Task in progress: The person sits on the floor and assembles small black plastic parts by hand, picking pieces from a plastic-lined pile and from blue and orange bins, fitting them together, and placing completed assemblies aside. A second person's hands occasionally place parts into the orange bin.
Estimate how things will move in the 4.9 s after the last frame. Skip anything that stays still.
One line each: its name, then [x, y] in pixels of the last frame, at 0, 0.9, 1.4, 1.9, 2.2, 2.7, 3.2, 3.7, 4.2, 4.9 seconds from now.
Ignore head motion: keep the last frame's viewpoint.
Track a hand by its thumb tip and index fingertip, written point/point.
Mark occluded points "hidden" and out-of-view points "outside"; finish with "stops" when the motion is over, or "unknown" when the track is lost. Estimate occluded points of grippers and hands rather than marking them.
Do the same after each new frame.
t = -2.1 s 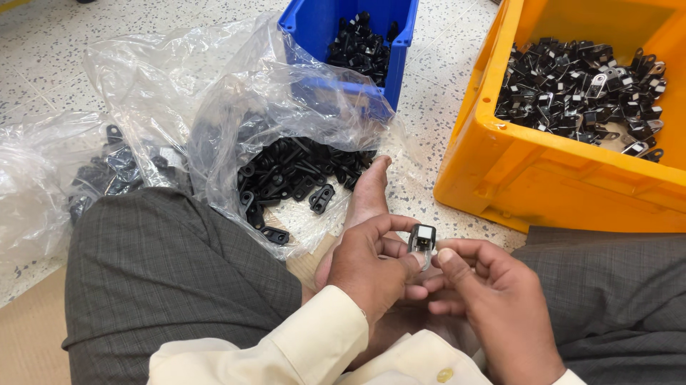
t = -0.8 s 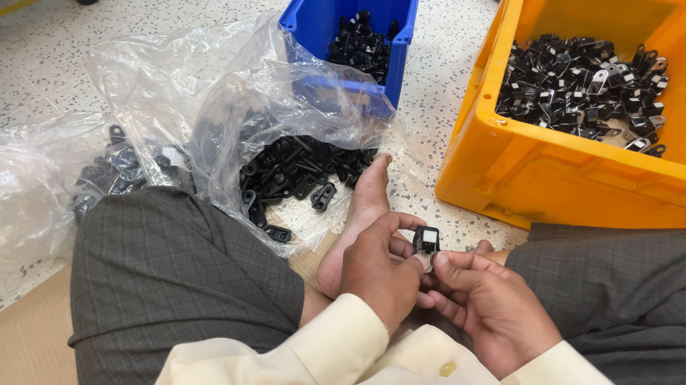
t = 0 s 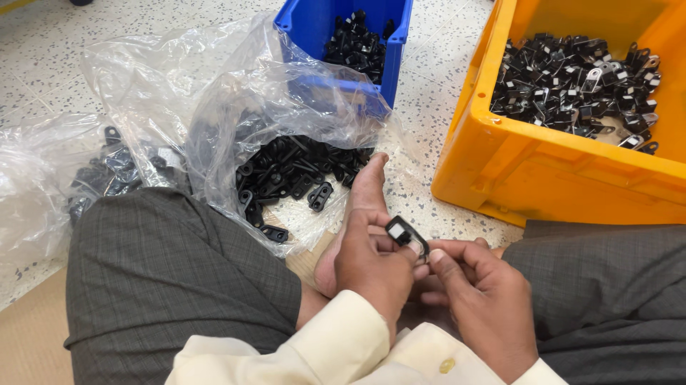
black plastic and metal clip assembly: [407, 237] [428, 241] [432, 243] [425, 240] [423, 245] [416, 248] [418, 242] [415, 240] [391, 161] hidden
left hand: [417, 247]/[394, 221] [436, 250]/[428, 235] [436, 242]/[431, 237] [403, 225]/[411, 234] [417, 234]/[421, 243] [402, 241]/[409, 251] [407, 242]/[407, 241] [408, 253]/[404, 238] [328, 236]/[334, 227] [295, 216]/[294, 207]
right hand: [437, 258]/[428, 251] [455, 250]/[450, 252] [448, 250]/[440, 254] [447, 242]/[440, 242] [444, 245]/[438, 245] [434, 255]/[434, 246] [433, 262]/[434, 249] [442, 241]/[435, 242] [422, 147]/[421, 149] [383, 165]/[307, 198]

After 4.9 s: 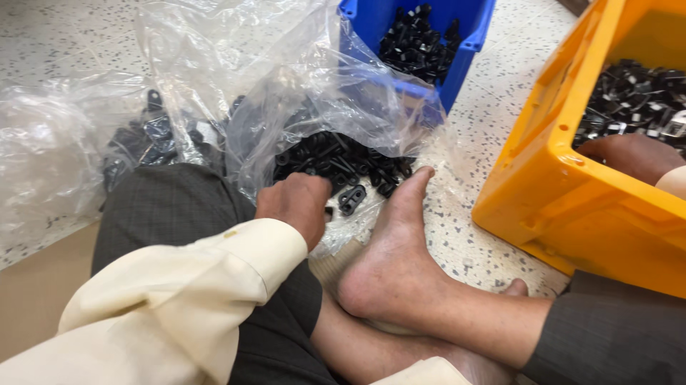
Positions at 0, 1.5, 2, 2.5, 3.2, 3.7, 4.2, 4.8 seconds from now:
black plastic slotted plate: hidden [425, 271] [425, 274] [463, 305] hidden hidden [454, 285] [452, 288]
black metal bracket with white pad: hidden [607, 312] [576, 332] [491, 286] [463, 301] [471, 274] [461, 278] [457, 281]
left hand: [320, 211]/[320, 201] [420, 250]/[414, 245] [415, 254]/[408, 250] [444, 271]/[442, 270] [447, 283]/[449, 280] [449, 283]/[465, 267] [443, 290]/[437, 246] [440, 287]/[429, 278]
right hand: [424, 177]/[337, 197] [586, 319]/[597, 294] [572, 349]/[581, 320] [491, 299]/[502, 278] [461, 311]/[469, 279] [472, 281]/[471, 269] [459, 281]/[462, 272] [450, 283]/[462, 270]

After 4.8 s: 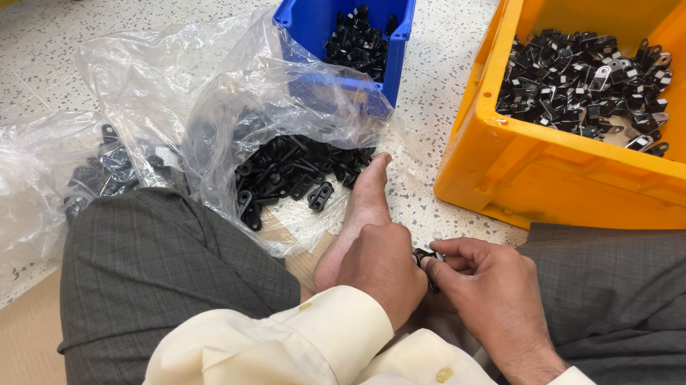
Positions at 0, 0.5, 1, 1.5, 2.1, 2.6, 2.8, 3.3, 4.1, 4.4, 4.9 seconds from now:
black plastic slotted plate: [422, 260] [425, 271] [423, 265] [422, 255] [429, 250] [422, 243] [420, 233] [425, 240] [429, 238] stops
black metal bracket with white pad: [433, 257] [429, 256] [427, 257] [424, 246] [428, 243] [423, 237] [415, 228] [428, 237] [439, 239] [435, 237] [437, 232]
left hand: [418, 265]/[407, 259] [414, 268]/[416, 261] [420, 269]/[415, 265] [420, 267]/[416, 232] [419, 262]/[423, 231] [426, 261]/[420, 227] [424, 249]/[412, 217] [434, 244]/[412, 237] [432, 235]/[429, 229] [424, 228]/[429, 235] [429, 230]/[422, 225]
right hand: [426, 260]/[437, 246] [436, 252]/[436, 249] [436, 248]/[435, 247] [449, 251]/[441, 259] [447, 246]/[444, 252] [443, 257]/[433, 266] [443, 256]/[438, 250] [462, 246]/[454, 253] [459, 237]/[454, 238] [452, 246]/[442, 252] [449, 243]/[442, 247]

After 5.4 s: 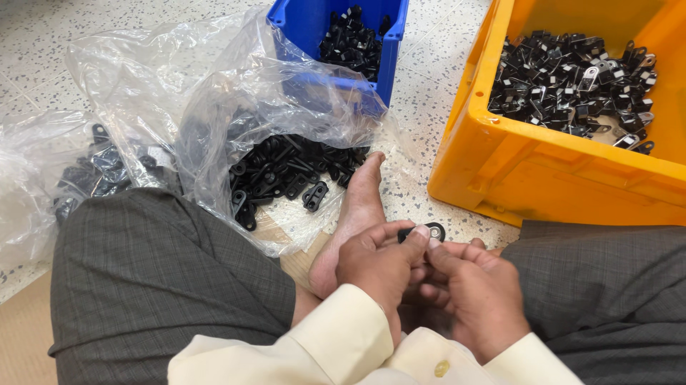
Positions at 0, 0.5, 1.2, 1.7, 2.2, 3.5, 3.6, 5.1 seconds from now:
black plastic slotted plate: [314, 196] [314, 196] [314, 196] [314, 196] [314, 184] [420, 229] [424, 234] hidden
black metal bracket with white pad: hidden hidden hidden hidden hidden [600, 158] [596, 182] [530, 229]
left hand: [426, 231]/[420, 229] [412, 219]/[417, 229] [422, 235]/[420, 234] [322, 199]/[330, 177] [325, 196]/[321, 180] [427, 229]/[416, 205] [430, 231]/[422, 218] [404, 239]/[406, 218]
right hand: [436, 243]/[426, 248] [451, 229]/[442, 230] [444, 239]/[440, 233] [539, 29]/[538, 24] [389, 177]/[316, 207] [603, 178]/[597, 157] [601, 201]/[591, 186] [522, 233]/[511, 222]

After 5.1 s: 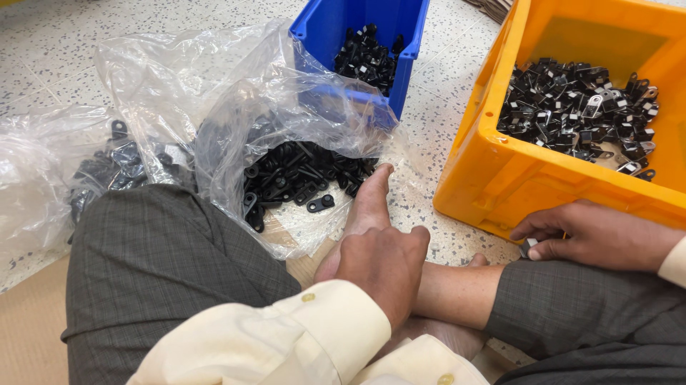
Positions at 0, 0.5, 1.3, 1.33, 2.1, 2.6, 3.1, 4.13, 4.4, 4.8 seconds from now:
black plastic slotted plate: hidden [410, 255] [438, 274] [440, 275] [437, 262] [436, 254] [428, 259] [435, 261] [422, 262] [428, 255]
black metal bracket with white pad: [531, 248] [544, 273] [476, 250] [469, 251] [448, 267] [440, 258] [431, 262] [437, 254] [427, 257] [428, 251]
left hand: [408, 250]/[410, 230] [400, 249]/[409, 233] [421, 251]/[418, 256] [422, 252]/[420, 257] [428, 271]/[430, 261] [441, 274]/[431, 240] [416, 264]/[414, 250] [436, 282]/[430, 247] [423, 276]/[415, 246] [426, 272]/[420, 234]
right hand: [523, 251]/[512, 240] [546, 285]/[534, 255] [481, 268]/[489, 241] [470, 267]/[479, 240] [446, 277]/[451, 261] [457, 257]/[455, 257] [444, 258]/[442, 254] [453, 263]/[442, 272] [448, 261]/[438, 268] [447, 270]/[443, 261]

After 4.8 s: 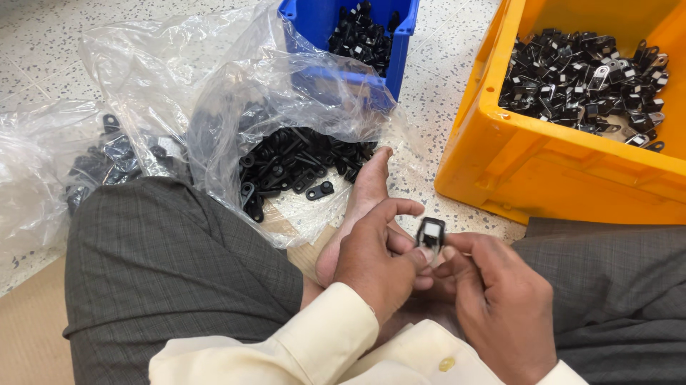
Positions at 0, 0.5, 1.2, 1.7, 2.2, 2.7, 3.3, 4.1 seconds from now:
black plastic slotted plate: [430, 238] [424, 235] [417, 222] [430, 239] [431, 232] [433, 228] [423, 223] [429, 235]
black metal bracket with white pad: [431, 234] [427, 230] [413, 218] [439, 242] [442, 233] [442, 229] [426, 221] [432, 230]
left hand: [429, 255]/[422, 218] [424, 250]/[423, 221] [425, 240]/[405, 210] [435, 232]/[425, 226] [436, 229]/[433, 224] [426, 219]/[428, 223] [415, 214]/[412, 221] [413, 225]/[426, 242]
right hand: [450, 253]/[446, 244] [445, 251]/[438, 251] [439, 241]/[438, 238] [456, 241]/[450, 244] [463, 228]/[459, 229] [451, 240]/[449, 242] [451, 244]/[441, 248] [451, 239]/[443, 251]

